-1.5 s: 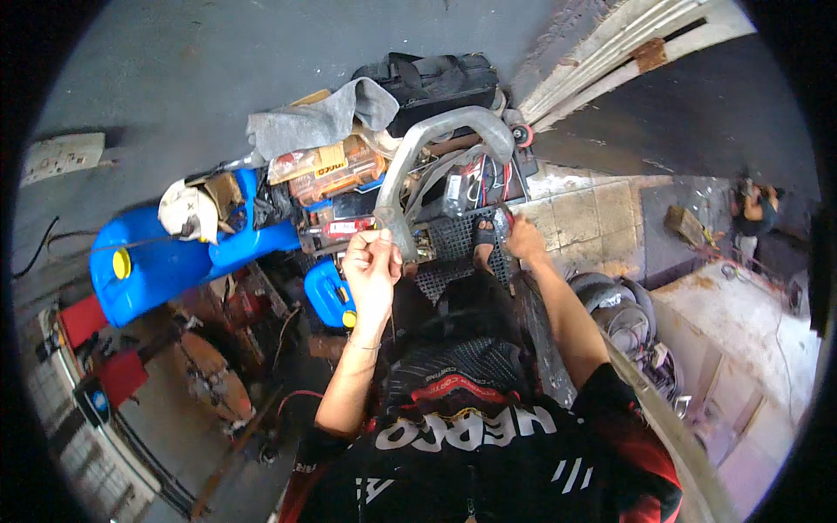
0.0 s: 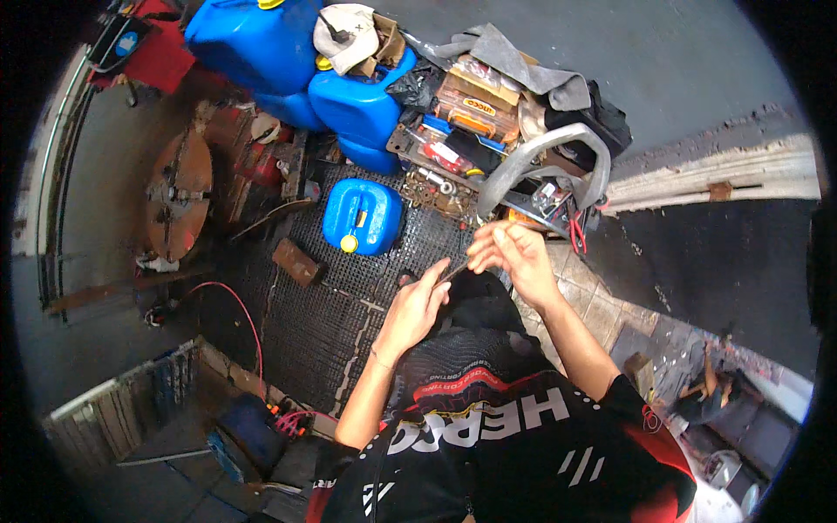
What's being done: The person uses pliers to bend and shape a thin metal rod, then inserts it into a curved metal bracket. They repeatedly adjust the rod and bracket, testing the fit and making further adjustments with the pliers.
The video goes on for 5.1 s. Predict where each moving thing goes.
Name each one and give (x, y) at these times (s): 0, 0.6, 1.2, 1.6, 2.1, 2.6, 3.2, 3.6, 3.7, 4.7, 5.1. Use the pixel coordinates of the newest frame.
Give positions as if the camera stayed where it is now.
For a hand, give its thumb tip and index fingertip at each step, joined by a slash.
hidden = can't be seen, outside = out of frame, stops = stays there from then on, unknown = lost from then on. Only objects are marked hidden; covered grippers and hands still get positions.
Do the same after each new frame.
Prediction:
curved silver metal bracket: (543, 150) (543, 150) (549, 155) (551, 155) (537, 128) (490, 119) (436, 169) (436, 190) (433, 193) (396, 254) (373, 267)
thin metal rod: (458, 271) (620, 230) (604, 250) (619, 262) (554, 225) (531, 267) (505, 311) (486, 320) (467, 317) (385, 272) (350, 271)
left hand: (449, 291)/(442, 256) (486, 251)/(480, 264) (532, 174)/(501, 124) (525, 172)/(507, 137) (479, 169)/(452, 132) (390, 210)/(394, 187) (358, 247)/(362, 242) (362, 267)/(365, 266) (365, 269)/(368, 269) (311, 277)/(345, 270) (327, 312)/(325, 262)
right hand: (496, 233)/(477, 235) (612, 244)/(600, 241) (609, 262)/(603, 263) (620, 280)/(615, 281) (573, 234)/(569, 227) (531, 279)/(525, 255) (490, 317)/(473, 311) (473, 325)/(450, 325) (464, 322)/(439, 323) (381, 272)/(367, 272) (367, 256)/(350, 248)

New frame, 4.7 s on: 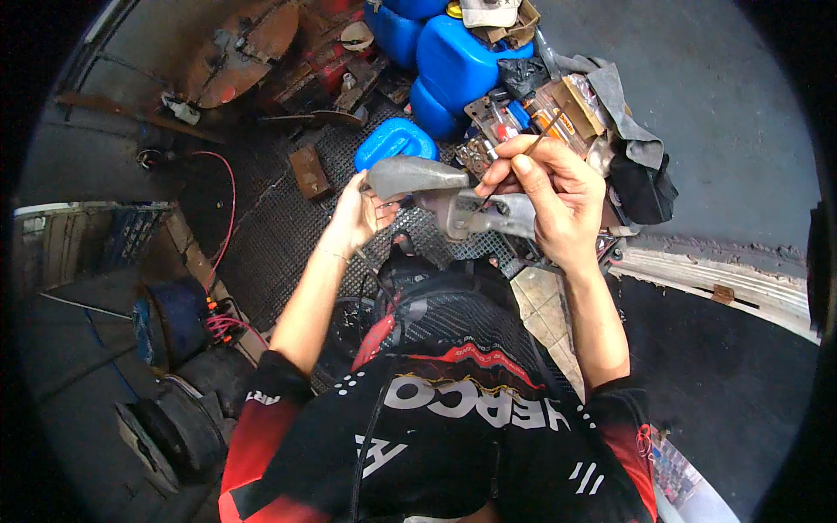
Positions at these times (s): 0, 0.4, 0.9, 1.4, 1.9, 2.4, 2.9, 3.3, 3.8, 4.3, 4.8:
curved silver metal bracket: (438, 196) (431, 181) (483, 105) (552, 150) (548, 157) (524, 135) (518, 121) (506, 121) (503, 121) (503, 145) (476, 133)
thin metal rod: (521, 160) (510, 132) (638, 145) (590, 170) (590, 172) (575, 156) (579, 155) (567, 154) (563, 152) (559, 163) (537, 169)
red-handled pliers: (593, 267) (593, 267) (593, 267) (599, 257) (587, 257) (593, 282) (567, 227) (558, 219) (547, 216) (537, 229) (515, 231)
left hand: (361, 165)/(395, 177) (390, 187)/(398, 150) (494, 141)/(424, 84) (531, 174)/(533, 99) (531, 183)/(530, 109) (506, 163)/(501, 82) (502, 157)/(499, 76) (496, 155)/(492, 76) (497, 156)/(488, 71) (525, 173)/(449, 81) (473, 131)/(393, 71)
right hand: (519, 157)/(500, 152) (540, 127)/(519, 115) (640, 148)/(628, 134) (583, 260)/(600, 257) (569, 267)/(581, 273) (604, 289)/(589, 286) (577, 256)/(572, 265) (562, 243)/(558, 251) (551, 243)/(556, 253) (539, 251)/(540, 264) (519, 253)/(525, 268)

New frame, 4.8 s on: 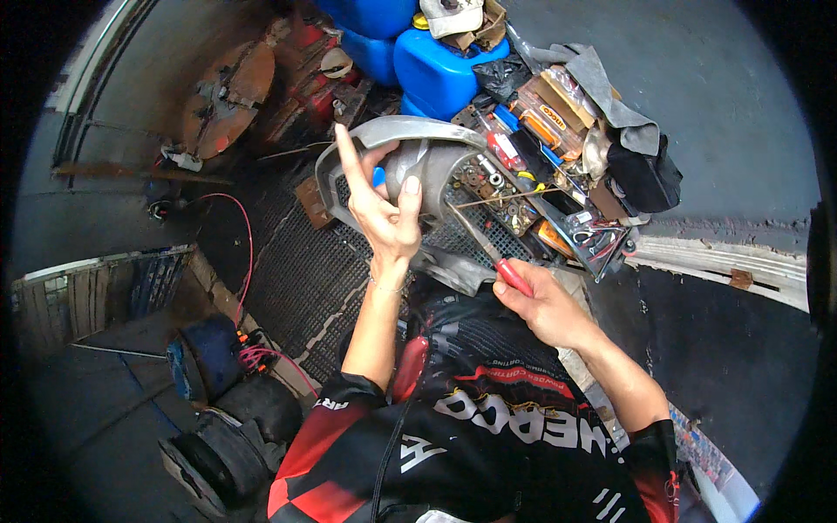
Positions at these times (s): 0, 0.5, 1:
curved silver metal bracket: (425, 177) (386, 195) (297, 232)
thin metal rod: (497, 199) (451, 153) (352, 202)
red-handled pliers: (496, 258) (468, 298) (410, 278)
left hand: (419, 177)/(333, 132) (378, 390)/(243, 230) (246, 315)/(245, 213)
right hand: (494, 285)/(505, 297) (484, 351)/(499, 331) (420, 314)/(438, 316)

